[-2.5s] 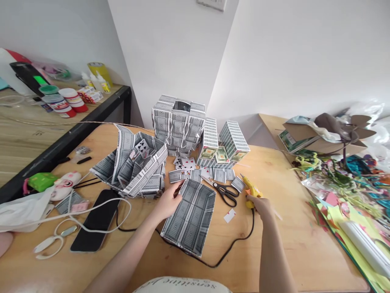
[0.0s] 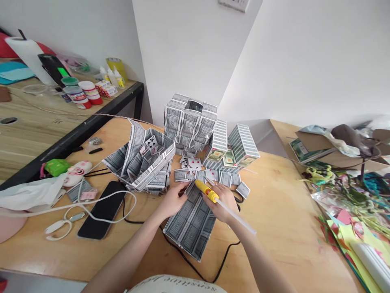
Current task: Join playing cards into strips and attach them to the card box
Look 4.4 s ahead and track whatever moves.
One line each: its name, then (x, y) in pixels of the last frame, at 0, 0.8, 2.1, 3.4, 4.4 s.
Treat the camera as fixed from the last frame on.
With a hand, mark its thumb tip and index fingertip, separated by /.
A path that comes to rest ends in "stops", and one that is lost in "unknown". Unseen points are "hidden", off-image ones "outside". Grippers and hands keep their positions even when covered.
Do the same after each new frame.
yellow hot glue gun: (207, 192) (214, 187) (273, 202) (275, 212) (275, 212)
left hand: (186, 195)/(192, 183) (188, 196)/(194, 184) (191, 190)/(196, 181) (193, 185)/(198, 181) (194, 185)/(196, 185)
right hand: (204, 195)/(210, 199) (211, 190)/(214, 195) (253, 199)/(250, 203) (207, 186)/(200, 182) (204, 189)/(199, 184)

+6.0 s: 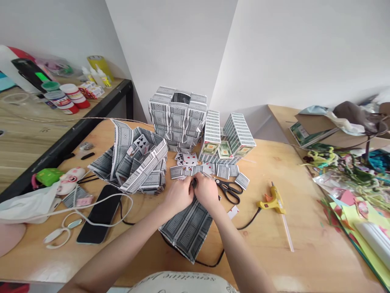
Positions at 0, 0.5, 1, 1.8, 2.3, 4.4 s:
open rectangular playing-card box: (188, 226) (188, 225) (191, 208) (196, 201) stops
left hand: (190, 187)/(194, 182) (187, 196)/(190, 175) (171, 206)/(163, 189) (173, 189)/(174, 182) (167, 187)/(174, 180) unknown
right hand: (198, 183)/(195, 180) (198, 181)/(194, 179) (210, 177)/(205, 174) (216, 176)/(211, 175) (219, 177)/(217, 176) (223, 184)/(216, 178)

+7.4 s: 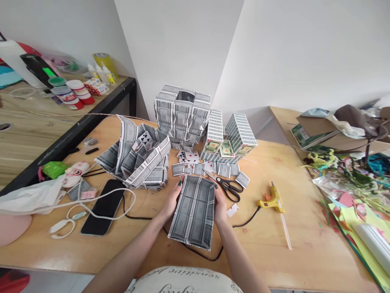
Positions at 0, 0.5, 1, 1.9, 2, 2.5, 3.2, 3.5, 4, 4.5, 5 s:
left hand: (181, 184)/(186, 175) (177, 184)/(183, 173) (180, 186)/(186, 173) (176, 193)/(185, 182) (177, 193)/(186, 182) (180, 204)/(168, 182) (175, 200)/(180, 190) (170, 200)/(175, 188) (180, 197)/(185, 179) (179, 195)/(182, 185) (178, 196)/(182, 183)
right hand: (215, 188)/(209, 179) (221, 190)/(215, 178) (216, 191)/(214, 178) (216, 194)/(213, 180) (215, 194)/(213, 180) (210, 198)/(211, 180) (221, 201)/(213, 193) (215, 189)/(211, 187) (220, 190)/(215, 187) (233, 188)/(231, 183) (229, 191)/(229, 186)

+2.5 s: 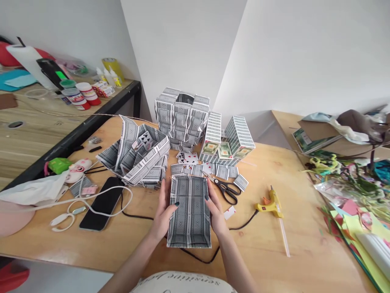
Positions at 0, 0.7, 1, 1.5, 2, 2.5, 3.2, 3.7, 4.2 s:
black scissors: (225, 190) (225, 190) (225, 190) (225, 190) (223, 186) (223, 186) (253, 198) (249, 166) (247, 171)
left hand: (176, 203)/(165, 181) (171, 198)/(176, 189) (165, 198)/(171, 186) (176, 196)/(182, 179) (175, 194)/(180, 185) (174, 195)/(180, 183) (174, 195)/(178, 183) (174, 195)/(179, 184) (176, 191)/(180, 183)
right hand: (206, 198)/(207, 181) (217, 202)/(210, 194) (212, 190)/(208, 188) (216, 192)/(212, 188) (230, 190)/(229, 185) (227, 193)/(227, 188) (258, 205)/(262, 207) (250, 169)/(252, 171) (236, 184)/(239, 178)

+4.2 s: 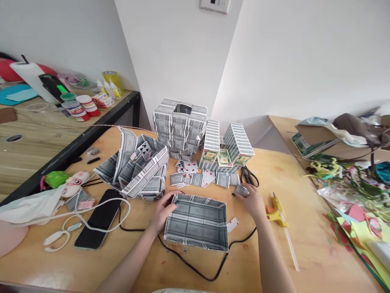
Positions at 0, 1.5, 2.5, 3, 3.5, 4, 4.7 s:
open rectangular playing-card box: (197, 222) (203, 231) stops
gray-backed playing card: (241, 191) (227, 191) (228, 190) (220, 197) (214, 199) stops
left hand: (177, 203)/(180, 194) (188, 182)/(191, 179) (198, 186)/(202, 173) (196, 190)/(195, 177) (193, 192)/(193, 178) (195, 184)/(194, 171) (194, 177)/(194, 172)
right hand: (238, 192)/(241, 186) (221, 191)/(226, 183) (224, 191)/(228, 183) (221, 193)/(221, 187) (210, 179)/(210, 174) (213, 175)/(210, 176) (207, 181)/(210, 182)

